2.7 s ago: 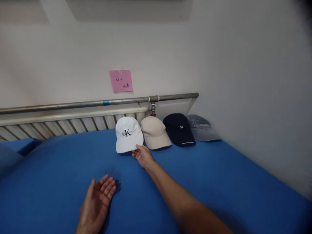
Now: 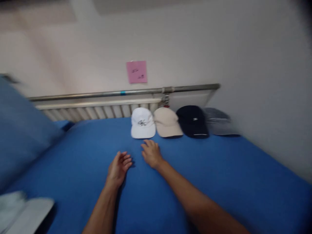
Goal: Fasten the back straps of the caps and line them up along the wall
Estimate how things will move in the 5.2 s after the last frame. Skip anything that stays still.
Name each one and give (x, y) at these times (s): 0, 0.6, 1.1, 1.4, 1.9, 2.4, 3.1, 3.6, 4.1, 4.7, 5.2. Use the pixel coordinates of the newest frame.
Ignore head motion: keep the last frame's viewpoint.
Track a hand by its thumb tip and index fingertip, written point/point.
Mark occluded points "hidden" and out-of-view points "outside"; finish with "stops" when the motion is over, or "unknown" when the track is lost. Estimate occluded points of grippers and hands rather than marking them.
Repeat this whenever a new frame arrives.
pale grey cap with brass buckle: (22, 213) outside (50, 193) (121, 156) (154, 166) (157, 188) (142, 214) (143, 198) (142, 189) stops
left hand: (122, 153)/(127, 153) outside/(31, 228) (66, 215)/(65, 199) (118, 193)/(114, 183) (117, 153)/(118, 149) (167, 196)/(163, 198) (131, 184)/(131, 185) (143, 174)/(143, 171) (143, 176)/(143, 172) (143, 176)/(143, 173) (142, 177)/(143, 175)
right hand: (144, 151)/(141, 147) (144, 162)/(141, 161) (151, 171)/(146, 170) (168, 153)/(162, 153) (181, 163)/(178, 158) (176, 202)/(168, 179) outside (158, 168)/(154, 168) (158, 180)/(157, 182) (158, 177)/(156, 176) (153, 177)/(152, 177)

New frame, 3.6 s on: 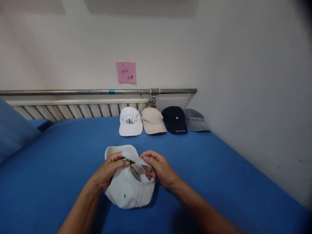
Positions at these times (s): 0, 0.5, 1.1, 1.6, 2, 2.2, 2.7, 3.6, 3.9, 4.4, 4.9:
pale grey cap with brass buckle: (130, 180) (129, 173) (130, 173) (131, 173) stops
left hand: (130, 164)/(130, 162) (130, 166)/(130, 163) (130, 167)/(131, 164) (129, 168)/(130, 166) (129, 167)/(130, 166) (129, 167)/(130, 165) (129, 167)/(130, 166) (130, 168)/(129, 166) (128, 175)/(125, 170) (131, 175)/(127, 168) (131, 173)/(130, 166)
right hand: (143, 157)/(140, 158) (143, 167)/(143, 170) (144, 165)/(142, 165) (140, 166)/(139, 167) (138, 168)/(138, 170) (138, 168)/(139, 171) (137, 170)/(138, 172) (134, 173)/(137, 175) (135, 172)/(137, 175) (137, 171)/(138, 173) (137, 170)/(138, 172)

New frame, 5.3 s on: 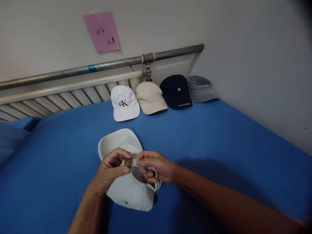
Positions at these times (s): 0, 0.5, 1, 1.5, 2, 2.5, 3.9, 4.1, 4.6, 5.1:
left hand: (130, 168)/(128, 159) (132, 169)/(130, 159) (132, 167)/(131, 158) (133, 166)/(132, 157) (132, 165)/(132, 156) (134, 167)/(133, 159) (133, 166)/(131, 160) (128, 167)/(126, 161) (132, 163)/(129, 160) (138, 173)/(132, 164)

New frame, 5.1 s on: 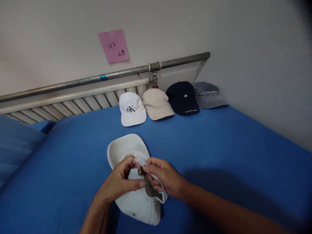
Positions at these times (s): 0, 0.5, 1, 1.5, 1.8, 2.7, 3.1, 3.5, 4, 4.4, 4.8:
left hand: (145, 180)/(139, 170) (138, 167)/(136, 160) (131, 166)/(131, 157) (134, 167)/(133, 158) (137, 168)/(137, 160) (140, 172)/(141, 164) (140, 174)/(141, 165) (138, 175)/(140, 167) (140, 174)/(140, 166) (138, 177)/(140, 168) (141, 182)/(144, 172)
right hand: (142, 166)/(146, 169) (145, 161)/(147, 168) (143, 168)/(142, 173) (142, 170)/(143, 175) (142, 169)/(145, 175) (143, 171)/(145, 173) (144, 173)/(144, 174) (146, 178)/(146, 179) (144, 176)/(146, 179) (144, 178)/(145, 180) (143, 180)/(146, 182)

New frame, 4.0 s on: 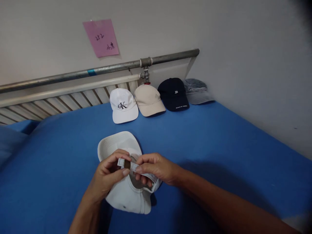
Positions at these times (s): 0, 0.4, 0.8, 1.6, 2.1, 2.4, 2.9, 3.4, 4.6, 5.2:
pale grey cap with brass buckle: (127, 175) (126, 175) (126, 176) (126, 180) (126, 180) (126, 180) (123, 183) (122, 184) (123, 182) (123, 186)
left hand: (130, 169)/(131, 161) (129, 171)/(130, 163) (132, 176)/(135, 166) (114, 164)/(128, 170) (124, 190)/(125, 174) (124, 182)/(117, 181) (120, 189)/(112, 189) (120, 184)/(111, 186) (123, 186)/(127, 186) (120, 179)/(124, 165)
right hand: (135, 170)/(137, 173) (134, 172)/(136, 174) (134, 174)/(137, 176) (132, 185)/(136, 186) (132, 176)/(139, 177) (132, 177)/(136, 177) (130, 180)/(135, 184) (128, 180)/(137, 186) (134, 184)/(132, 182) (134, 182)/(134, 184)

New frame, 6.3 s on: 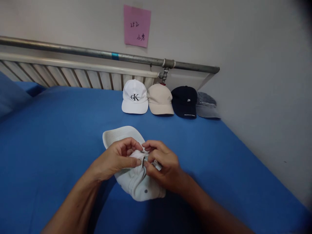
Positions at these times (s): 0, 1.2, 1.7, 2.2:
left hand: (142, 162)/(140, 150) (138, 160)/(135, 152) (140, 167)/(142, 158) (141, 173)/(137, 173)
right hand: (147, 162)/(148, 168) (145, 163)/(144, 153) (148, 164)/(151, 165) (148, 171)/(153, 173)

